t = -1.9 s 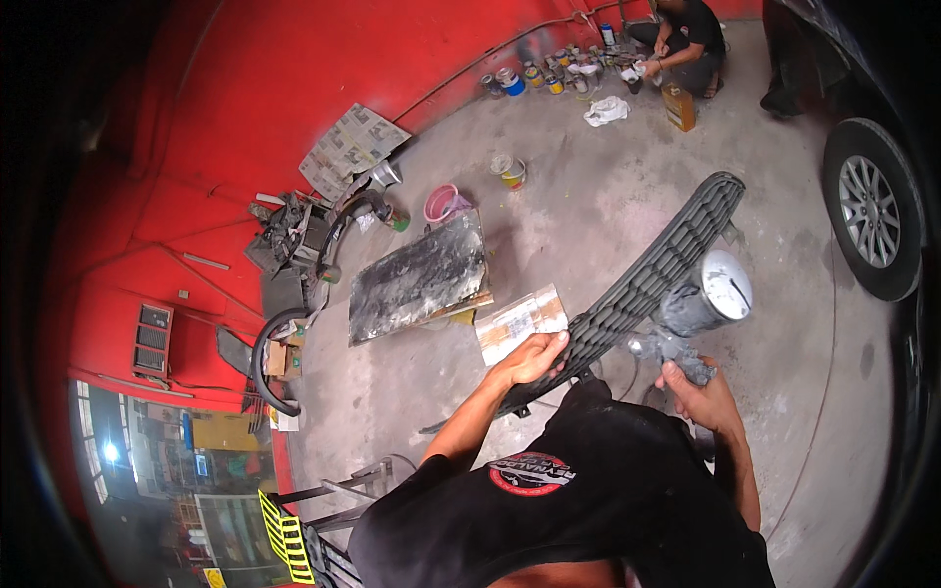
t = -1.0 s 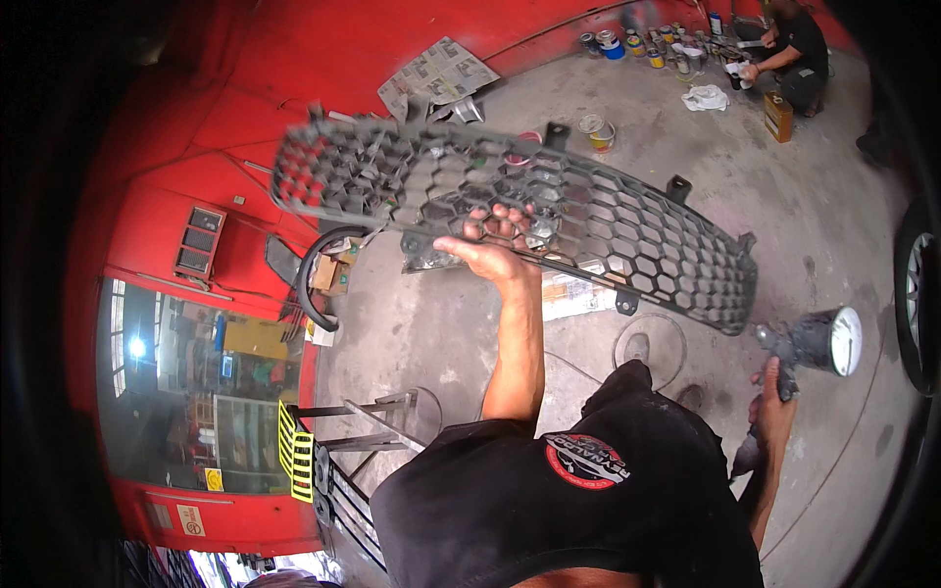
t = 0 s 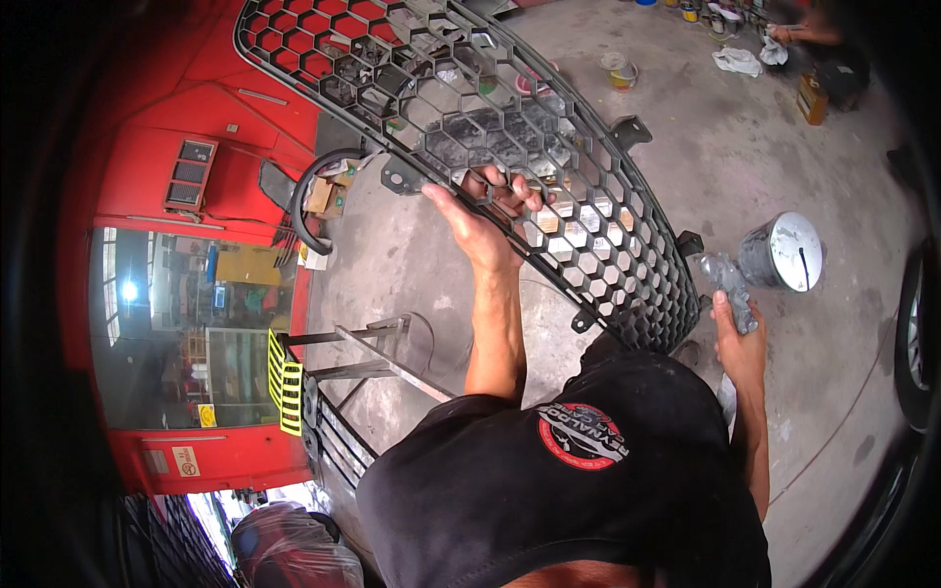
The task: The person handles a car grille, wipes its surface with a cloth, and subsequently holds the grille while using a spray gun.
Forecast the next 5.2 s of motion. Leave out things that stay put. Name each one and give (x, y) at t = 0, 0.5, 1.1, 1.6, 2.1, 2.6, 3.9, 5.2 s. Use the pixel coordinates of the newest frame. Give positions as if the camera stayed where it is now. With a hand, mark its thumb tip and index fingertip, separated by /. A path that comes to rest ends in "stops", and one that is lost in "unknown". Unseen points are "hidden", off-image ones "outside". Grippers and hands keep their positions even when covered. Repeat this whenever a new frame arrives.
black honeycomb car grille: (507, 154) (522, 149) (551, 121) (472, 157) (488, 180) (488, 186) (525, 188) (503, 168)
metal paint spray gun: (743, 275) (751, 275) (755, 250) (756, 279) (725, 243) (723, 258) (732, 288) (747, 297)
left hand: (417, 194)/(498, 184) (422, 193)/(500, 185) (467, 232)/(562, 232) (383, 209)/(452, 187) (404, 222)/(463, 207) (410, 226)/(464, 208) (423, 215)/(465, 197) (442, 203)/(498, 191)
right hand: (719, 294)/(723, 296) (730, 295)/(727, 311) (726, 283)/(721, 293) (734, 305)/(730, 321) (720, 259)/(711, 286) (718, 266)/(712, 297) (726, 305)/(717, 332) (741, 326)/(726, 344)

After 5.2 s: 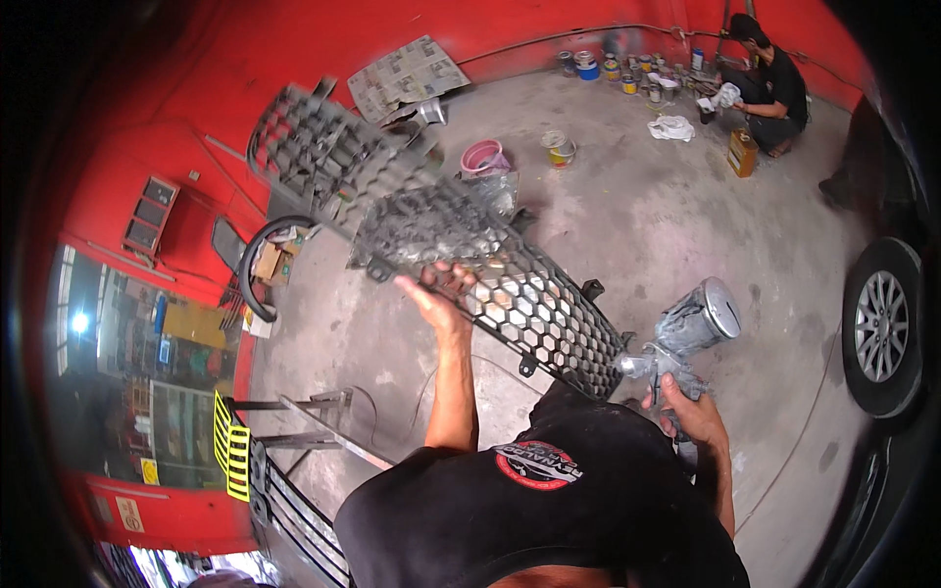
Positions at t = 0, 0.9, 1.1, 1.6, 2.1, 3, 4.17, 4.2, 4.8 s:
black honeycomb car grille: (448, 250) (358, 371) (335, 463) (340, 523) (346, 512) stops
metal paint spray gun: (669, 350) (632, 298) (563, 294) (412, 355) (383, 386) (436, 406) (437, 514) (430, 512) (383, 481)
air hose: hidden hidden hidden (444, 435) (402, 449) (493, 440) (425, 545) (421, 545) (380, 513)
left hand: (395, 282)/(444, 272) (297, 460)/(320, 419) (290, 535)/(293, 500) (329, 586)/(325, 562) (319, 566)/(317, 574) (472, 479)/(478, 483) (507, 567)/(508, 555) (501, 564)/(502, 552) (456, 539)/(465, 541)
right hand: (666, 375)/(654, 392) (623, 319)/(621, 344) (559, 312)/(562, 334) (413, 373)/(427, 385) (385, 397)/(399, 408) (427, 428)/(442, 446) (438, 531)/(451, 523) (430, 527)/(444, 521) (382, 497)/(408, 504)

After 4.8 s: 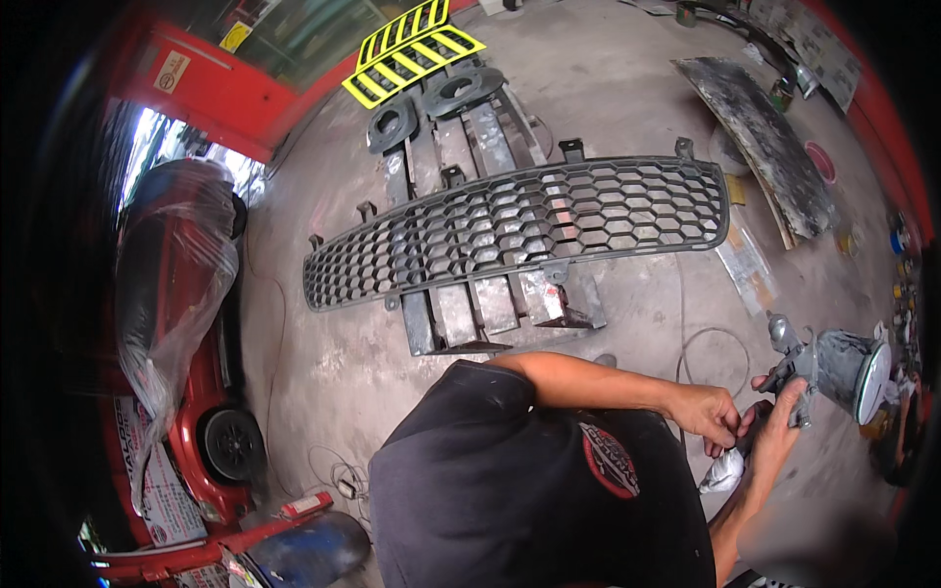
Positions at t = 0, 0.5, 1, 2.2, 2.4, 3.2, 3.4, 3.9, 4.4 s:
metal paint spray gun: (812, 363) (758, 326) (785, 365) (767, 395) (803, 361) (821, 257) (823, 244) (679, 182) (704, 224)
air hose: (694, 338) (695, 340) (687, 322) (707, 337) (704, 364) (710, 368) (710, 367) (690, 371) (644, 371)
left hand: (730, 446)/(722, 450) (705, 443)/(704, 437) (708, 434)/(703, 435) (657, 389)/(658, 382) (573, 371)/(577, 366) (538, 437)/(560, 404) (545, 443)/(564, 407) (539, 452)/(554, 413) (521, 455)/(540, 414)
right hand: (801, 375)/(766, 386) (759, 357)/(723, 369) (769, 368)/(745, 378) (760, 409)/(727, 410) (794, 372)/(756, 380) (808, 262)/(781, 291) (812, 249)/(789, 268) (670, 195)/(654, 243) (711, 237)/(689, 265)

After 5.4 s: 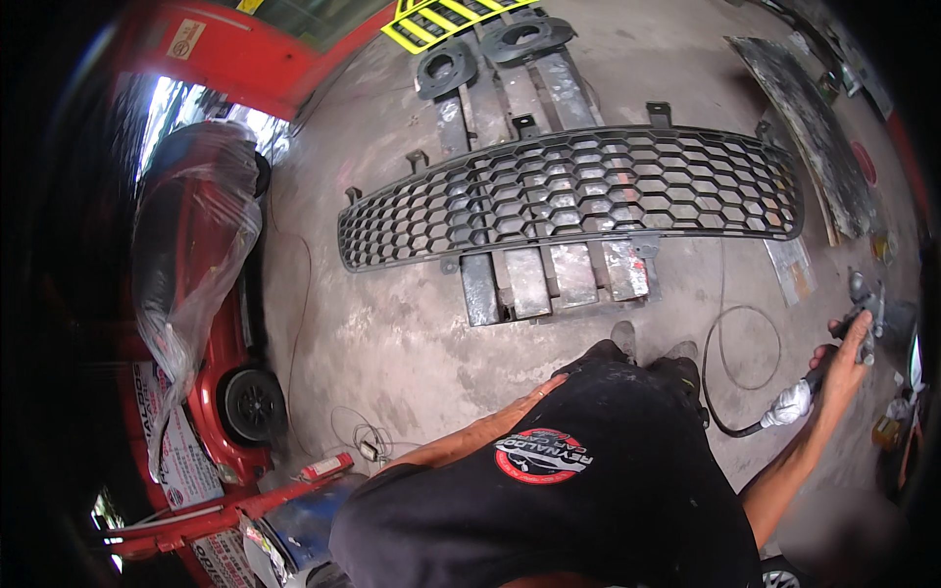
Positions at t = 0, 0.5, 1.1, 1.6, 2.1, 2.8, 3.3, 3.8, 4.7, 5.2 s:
metal paint spray gun: (878, 316) (731, 239) (674, 289) (722, 370) (473, 301) (421, 260) (388, 335) (381, 317) (312, 240) (401, 239)
air hose: (709, 397) (685, 412) (623, 459) (562, 438) (407, 382) (373, 359) (349, 384) (355, 346) (361, 344) (365, 342)
left hand: (568, 436)/(591, 388) (550, 446)/(571, 393) (493, 471)/(521, 422) (439, 445)/(461, 399) (367, 373)/(385, 342) (357, 356)/(373, 329) (359, 350)/(378, 327) (354, 361)/(376, 329) (351, 368)/(368, 330) (352, 359)/(372, 329)
right hand: (861, 310)/(838, 324) (742, 263)/(706, 282) (673, 312)/(653, 333) (697, 377)/(683, 374) (449, 311)/(469, 321) (404, 268)/(430, 294) (367, 351)/(385, 365) (359, 338)/(379, 354) (301, 252)/(322, 275) (383, 244)/(414, 269)

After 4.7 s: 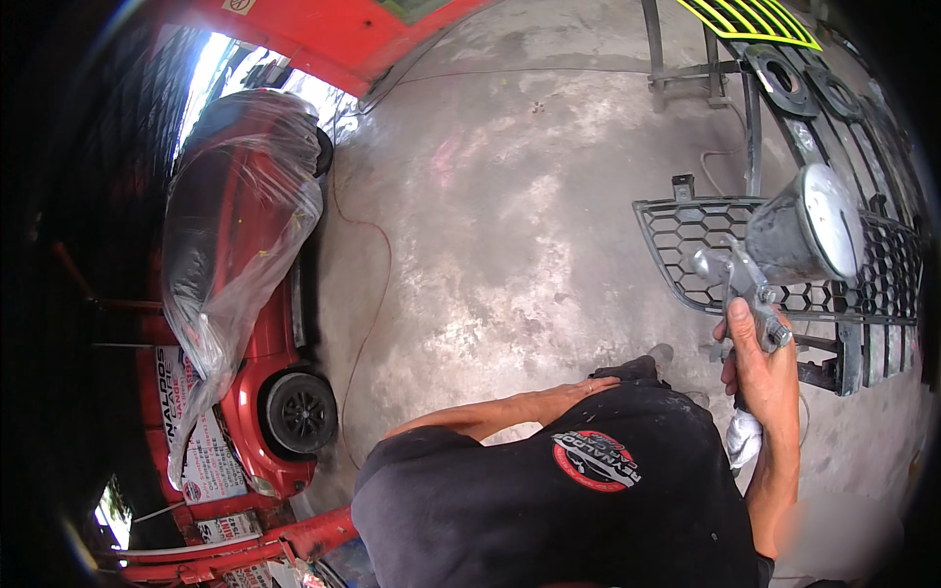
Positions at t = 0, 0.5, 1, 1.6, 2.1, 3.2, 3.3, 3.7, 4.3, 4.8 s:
metal paint spray gun: (754, 269) (892, 323) (774, 320) (736, 320) (873, 477) (834, 337) (872, 363) hidden hidden hidden
air hose: (750, 434) (748, 430) (818, 423) (790, 439) (740, 474) (862, 466) (863, 477) (835, 474) hidden hidden
right hand: (748, 288)/(737, 330) (881, 322)/(855, 345) (760, 346)/(752, 364) (723, 350)/(721, 335) (866, 474)/(845, 466) (813, 362)/(791, 369) (863, 382)/(836, 384) unknown

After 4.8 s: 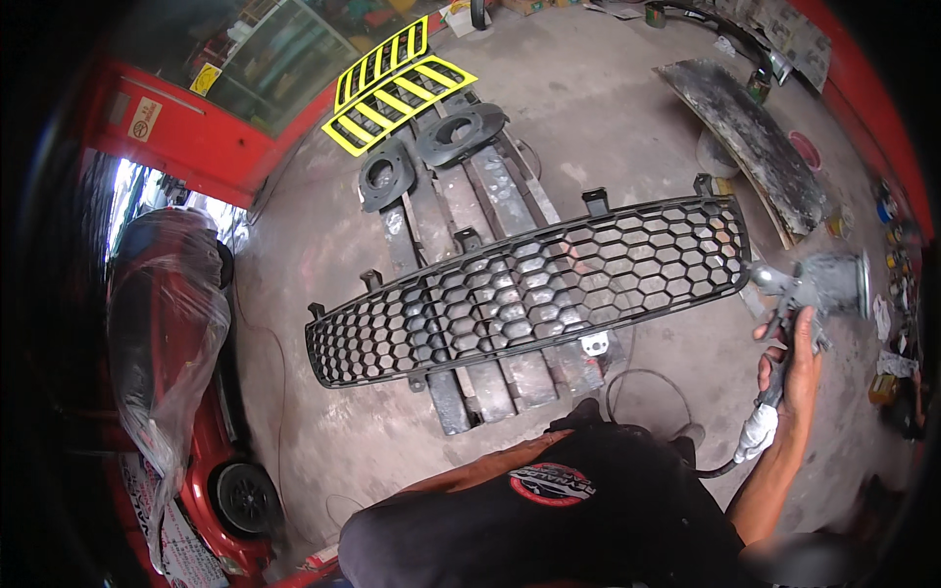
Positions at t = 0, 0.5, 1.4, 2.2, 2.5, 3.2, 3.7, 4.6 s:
metal paint spray gun: (801, 291) (835, 226) (756, 71) (564, 29) (568, 75) (563, 139) (596, 179) (248, 250)
air hose: (706, 472) (833, 373) (828, 175) (665, 30) (654, 47) (664, 94) (650, 76) (476, 124)
right hand: (814, 306)/(783, 320) (838, 239)/(823, 257) (788, 66)/(754, 99) (584, 22)/(591, 51) (594, 70)/(595, 88) (579, 116)/(577, 142) (604, 155)/(600, 167) (250, 257)/(277, 259)

